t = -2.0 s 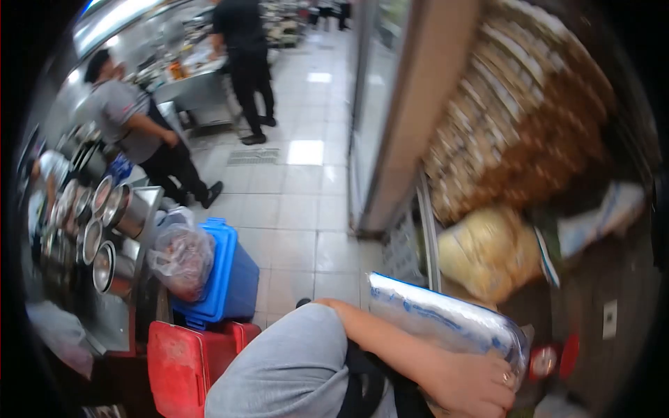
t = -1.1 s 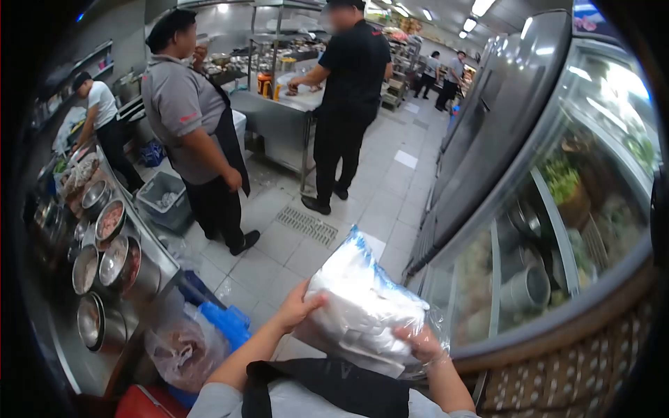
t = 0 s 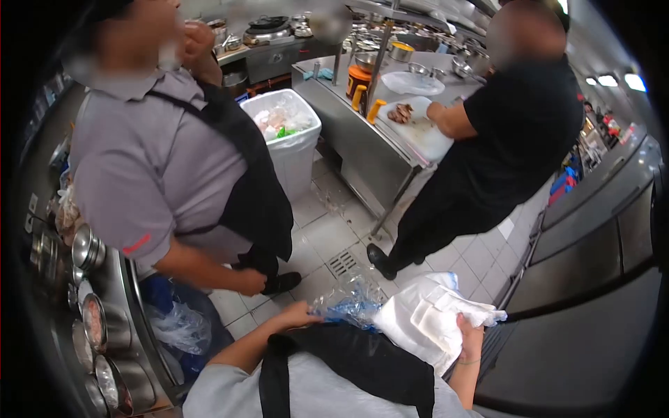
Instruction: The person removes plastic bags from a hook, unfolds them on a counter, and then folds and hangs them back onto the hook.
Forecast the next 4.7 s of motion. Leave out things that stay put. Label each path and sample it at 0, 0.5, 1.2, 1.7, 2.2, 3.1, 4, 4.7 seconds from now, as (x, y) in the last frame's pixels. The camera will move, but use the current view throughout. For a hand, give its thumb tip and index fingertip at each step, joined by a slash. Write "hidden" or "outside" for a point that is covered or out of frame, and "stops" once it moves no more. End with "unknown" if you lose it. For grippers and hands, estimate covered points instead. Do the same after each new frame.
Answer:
stack of large white plastic bags with blue print: (431, 319) (369, 182) (341, 131) (358, 131) (426, 207) (515, 323) (519, 331) (523, 329)
clear plastic wrapper with blue print: (347, 303) (313, 121) (272, 127) (269, 117) (312, 102) hidden hidden hidden
left hand: (319, 322)/(312, 317) (289, 138)/(293, 125) (276, 148)/(271, 154) (274, 136)/(272, 138) (394, 187)/(391, 187) (513, 310)/(517, 308) (520, 311)/(518, 309) (535, 303)/(532, 301)
right hand: (460, 316)/(465, 304) (386, 182)/(385, 178) (348, 133)/(349, 137) (360, 141)/(362, 144) (424, 223)/(424, 226) (511, 325)/(512, 326) (519, 331)/(519, 333) (521, 343)/(520, 346)

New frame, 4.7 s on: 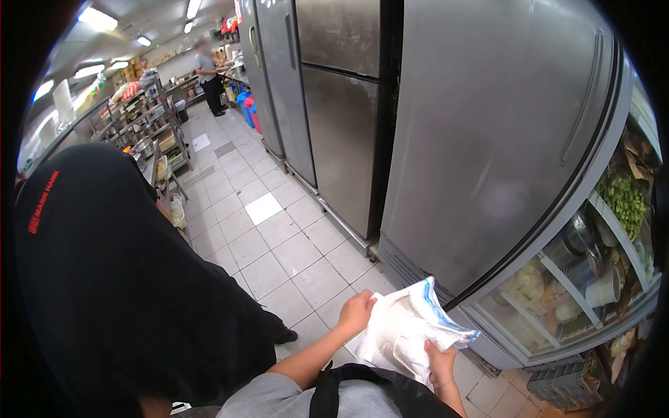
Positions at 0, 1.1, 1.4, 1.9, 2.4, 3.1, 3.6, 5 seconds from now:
stack of large white plastic bags with blue print: (408, 332) (429, 335) (431, 311) (431, 331) (450, 336) (525, 376) (553, 383) hidden
left hand: (374, 299)/(370, 298) (491, 301)/(489, 305) (452, 241)/(453, 245) (392, 293)/(390, 287) (433, 329)/(438, 326) (505, 364)/(506, 366) (548, 381)/(543, 380) (586, 378)/(582, 380)
right hand: (428, 342)/(430, 336) (446, 352)/(445, 340) (463, 342)/(463, 330) (460, 326)/(464, 315) (455, 338)/(465, 328) (538, 379)/(544, 370) (565, 385)/(570, 383) unknown

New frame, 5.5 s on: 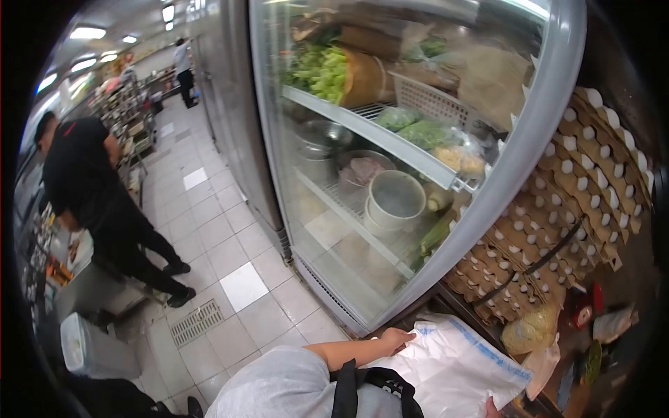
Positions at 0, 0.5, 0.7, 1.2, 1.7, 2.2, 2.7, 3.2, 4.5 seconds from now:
stack of large white plastic bags with blue print: (450, 371) (429, 379) (431, 383) (464, 404) outside (493, 408) outside outside (566, 379)
left hand: (416, 336)/(411, 340) (399, 341)/(395, 343) (420, 351)/(414, 347) outside outside (515, 405)/(523, 402) outside unknown
right hand: (490, 397)/(497, 387) (486, 400)/(493, 388) (472, 408)/(478, 395) (443, 415)/(447, 402) (479, 407)/(486, 397) (501, 406)/(513, 394) outside outside (573, 385)/(576, 378)

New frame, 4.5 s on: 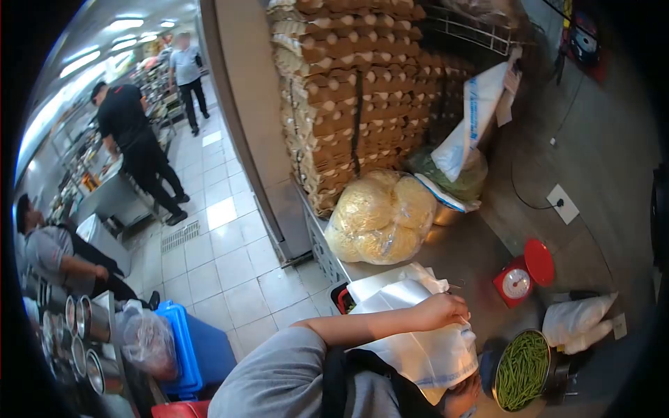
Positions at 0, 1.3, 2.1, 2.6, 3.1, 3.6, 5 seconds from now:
stack of large white plastic bags with blue print: (423, 345) (428, 357) (432, 367) (431, 363) (431, 363) (431, 363) (424, 355)
left hand: (462, 324)/(463, 319) (458, 345)/(459, 340) (457, 354)/(461, 349) (460, 348)/(462, 339) (461, 344)/(458, 341) (458, 345)/(457, 340) (452, 342)/(450, 335)
right hand: (463, 381)/(474, 374) (452, 368)/(462, 358) (456, 355)/(467, 356) (458, 350)/(467, 353) (459, 352)/(470, 349) (463, 351)/(471, 346) (458, 340)/(476, 335)

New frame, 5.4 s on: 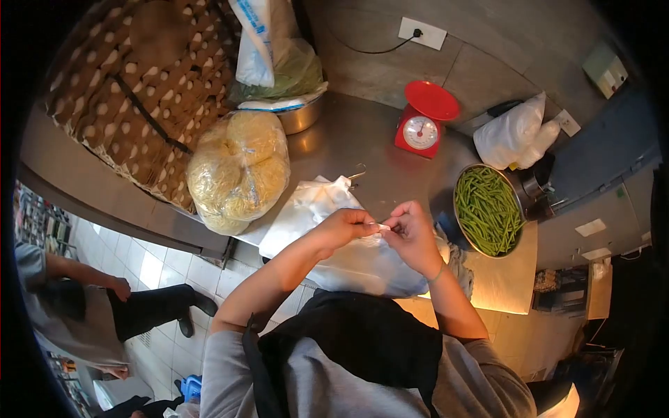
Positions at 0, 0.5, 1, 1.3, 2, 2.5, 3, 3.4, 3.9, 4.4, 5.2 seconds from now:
stack of large white plastic bags with blue print: (371, 266) (368, 265) (369, 273) (371, 276) (369, 280) (350, 274) (380, 287) (311, 288) (288, 237) (270, 253) (225, 225)
bundle of small white plastic bags: (308, 212) (308, 212) (308, 212) (308, 212) (308, 212) (308, 212) (308, 212) (308, 212) (308, 212) (330, 203) (346, 229)
metal S-hook: (356, 175) (356, 175) (356, 175) (356, 175) (356, 175) (356, 175) (355, 176) (354, 178) (353, 179) (359, 184) (441, 168)
left hand: (376, 227)/(376, 232) (373, 233)/(369, 236) (367, 241)/(361, 238) (370, 245)/(362, 242) (378, 250)/(375, 253) (377, 259)/(370, 257) (352, 272)/(352, 262) (295, 297)/(288, 284) (227, 263)/(217, 255) (193, 280)/(183, 274) (180, 168)/(173, 164)
right hand: (383, 231)/(395, 216) (381, 232)/(392, 222) (380, 232)/(393, 223) (380, 238)/(391, 224) (386, 251)/(396, 229) (379, 251)/(394, 234) (371, 208)/(373, 199) (351, 163)/(361, 160) (359, 178)/(362, 177) (371, 168)/(374, 167) (464, 149)/(480, 121)

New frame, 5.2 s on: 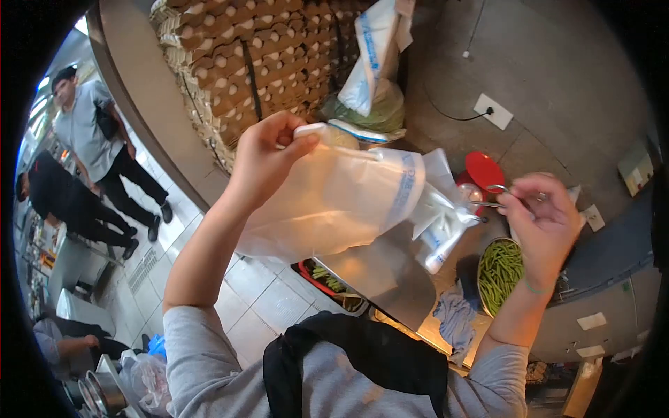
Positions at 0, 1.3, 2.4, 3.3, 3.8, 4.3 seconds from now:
stack of large white plastic bags with blue print: (329, 199) (426, 244) (358, 259) (369, 236) (397, 221) (447, 245)
bundle of small white plastic bags: (441, 214) (462, 284) (357, 329) (380, 285) (390, 268) (450, 288)
metal S-hook: (493, 200) (484, 196) (395, 193) (406, 191) (411, 218) (434, 240)
left hand: (316, 142)/(308, 137) (466, 190)/(467, 190) (399, 179)/(396, 178) (406, 173)/(405, 172) (409, 189)/(406, 180) (404, 219)/(411, 215)
right hand: (506, 197)/(518, 181) (480, 199)/(490, 206) (409, 197)/(415, 200) (415, 226)/(422, 217) (419, 236)/(422, 230) (421, 266)/(432, 256)

